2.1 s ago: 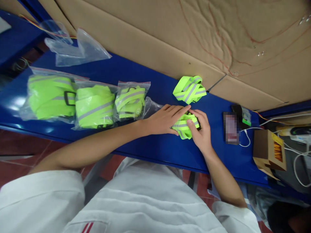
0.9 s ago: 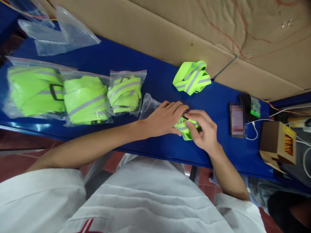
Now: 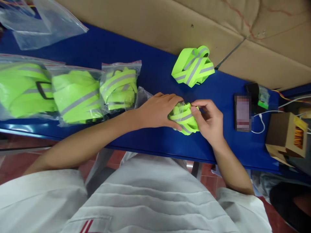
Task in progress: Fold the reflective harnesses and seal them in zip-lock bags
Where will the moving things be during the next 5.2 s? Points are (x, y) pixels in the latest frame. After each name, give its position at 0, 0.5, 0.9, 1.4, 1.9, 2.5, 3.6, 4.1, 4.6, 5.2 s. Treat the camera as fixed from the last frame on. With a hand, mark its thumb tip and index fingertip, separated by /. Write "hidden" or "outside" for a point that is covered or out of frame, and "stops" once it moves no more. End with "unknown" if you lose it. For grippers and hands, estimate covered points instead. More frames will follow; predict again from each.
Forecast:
neon yellow reflective harness: (185, 118) (181, 122) (181, 121) (177, 120) (184, 120) (183, 129) (169, 124) (171, 126) (165, 137) (163, 140)
clear zip-lock bag: (147, 99) (147, 100) (148, 101) (147, 101) (147, 102) (178, 128) (164, 125) (168, 128) (166, 133) (165, 133)
left hand: (180, 131)/(182, 103) (182, 130)/(180, 106) (182, 132)/(180, 107) (182, 130)/(177, 111) (176, 127)/(183, 105) (195, 143)/(191, 127) (183, 91)/(193, 101) (187, 103)/(184, 99) (190, 114)/(189, 100) (190, 128)/(194, 97)
right hand: (193, 109)/(192, 105) (185, 121)/(177, 110) (184, 115)/(187, 108) (178, 130)/(171, 117) (183, 123)/(180, 109) (196, 122)/(189, 123) (195, 140)/(177, 119) (187, 119)/(191, 101) (174, 138)/(179, 133) (172, 141)/(169, 127)

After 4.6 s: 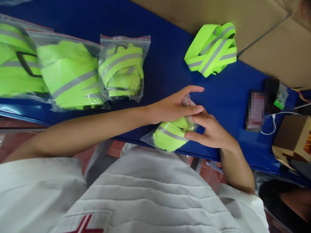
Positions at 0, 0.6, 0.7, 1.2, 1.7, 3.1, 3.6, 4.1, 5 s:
clear zip-lock bag: (173, 128) (174, 129) (176, 128) (178, 122) (178, 124) (173, 124) (174, 122) (175, 123) (178, 123)
left hand: (205, 110)/(203, 92) (205, 127)/(211, 89) (204, 128)/(213, 85) (202, 112)/(197, 86) (199, 115)/(197, 97) (197, 106)/(193, 110) (196, 99)/(189, 104) (198, 101)/(190, 106) (196, 99)/(192, 101)
right hand: (183, 135)/(188, 129) (180, 138)/(178, 122) (189, 138)/(186, 120) (215, 101)/(213, 101) (206, 105)/(202, 107) (202, 117)/(201, 115) (203, 116)/(201, 116) (203, 120)/(206, 123) (199, 112)/(199, 112)

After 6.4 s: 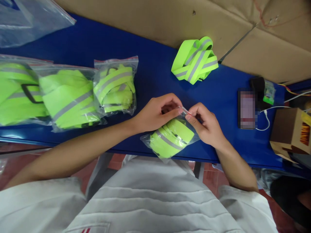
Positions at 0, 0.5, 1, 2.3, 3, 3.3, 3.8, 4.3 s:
left hand: (185, 113)/(182, 110) (186, 116)/(181, 117) (182, 111)/(182, 113) (183, 111)/(180, 113) (176, 111)/(182, 110) (175, 110)/(177, 110) (177, 110)/(179, 111) (177, 111)/(177, 113)
right hand: (187, 117)/(189, 118) (185, 119)/(187, 120) (187, 116)/(186, 116) (187, 118)/(182, 115) (188, 116)/(183, 114) (183, 117)/(183, 115) (184, 117)/(183, 117) (183, 119)/(189, 120)

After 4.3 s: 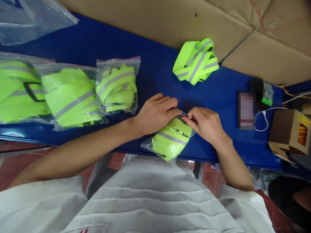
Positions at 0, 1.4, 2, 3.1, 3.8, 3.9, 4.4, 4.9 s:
neon yellow reflective harness: (172, 138) (175, 135) (172, 114) (130, 42) stops
clear zip-lock bag: (171, 135) (175, 132) (174, 109) (129, 39) stops
neon yellow reflective harness: (196, 61) (196, 61) (196, 61) (207, 65) (186, 101) (186, 106) (194, 90) (193, 109)
left hand: (178, 111)/(178, 113) (170, 110)/(184, 110) (168, 84)/(170, 73) (199, 84)/(206, 49) (189, 112)/(195, 104) (190, 134)/(204, 118) (187, 104)/(178, 101) (173, 100)/(174, 85)
right hand: (184, 118)/(190, 119) (197, 116)/(194, 114) (185, 120)/(185, 102) (208, 102)/(200, 100) (176, 122)/(190, 93) (180, 120)/(190, 95) (226, 87)/(210, 85) (206, 106)/(206, 101)

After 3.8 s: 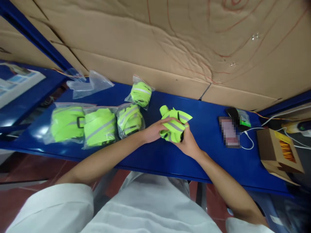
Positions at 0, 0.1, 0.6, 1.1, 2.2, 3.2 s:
neon yellow reflective harness: (174, 124) (174, 128) (180, 117) (182, 131) (175, 122) (183, 120)
left hand: (174, 131)/(180, 126) (176, 146)/(186, 135) (175, 127)/(170, 125) (167, 125)/(168, 115) (167, 123)/(170, 112) (172, 135)/(172, 130)
right hand: (169, 141)/(177, 119) (171, 139)/(178, 121) (201, 114)/(192, 113) (191, 128)/(190, 125) (169, 146)/(164, 131) (175, 136)/(175, 125)

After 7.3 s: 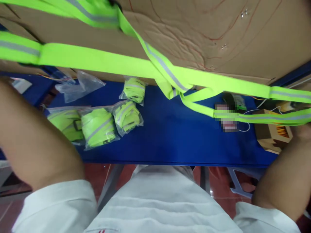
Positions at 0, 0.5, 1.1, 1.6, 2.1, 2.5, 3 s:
neon yellow reflective harness: hidden (178, 121) (176, 121) (174, 117) (172, 120) (172, 119) (169, 114)

